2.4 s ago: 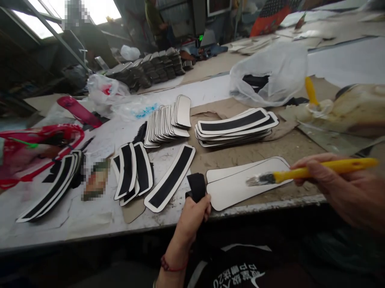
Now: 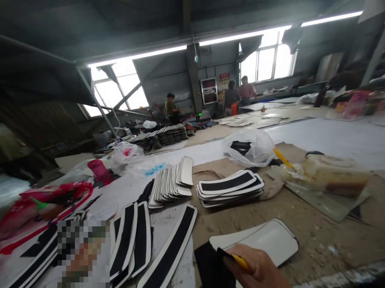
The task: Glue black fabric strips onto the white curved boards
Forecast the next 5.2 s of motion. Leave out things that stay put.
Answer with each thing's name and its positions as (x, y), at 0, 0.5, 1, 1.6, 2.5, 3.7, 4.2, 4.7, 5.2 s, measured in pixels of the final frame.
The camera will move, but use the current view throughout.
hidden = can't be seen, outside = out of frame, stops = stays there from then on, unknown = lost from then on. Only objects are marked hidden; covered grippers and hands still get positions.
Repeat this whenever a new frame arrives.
yellow-handled glue brush: (242, 262) (271, 240) (306, 215) (237, 254) (230, 253) (291, 231) (309, 230) (303, 227) (300, 226)
bundle of black fabric strips: hidden hidden outside (197, 266) (201, 258) (204, 258) stops
black fabric strip: (224, 265) (258, 254) (299, 241) (255, 276) (256, 273) (253, 260) (250, 258) (250, 258) (250, 261)

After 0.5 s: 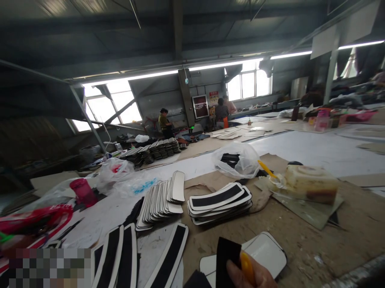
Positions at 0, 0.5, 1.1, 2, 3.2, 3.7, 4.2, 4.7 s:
yellow-handled glue brush: (254, 253) (279, 224) (228, 275) (222, 276) (278, 244) (294, 241) (290, 238) (287, 237)
bundle of black fabric strips: hidden outside outside (192, 285) (195, 285) outside stops
black fabric strip: (243, 270) (276, 251) outside outside (245, 280) (243, 278) (243, 279) (243, 282)

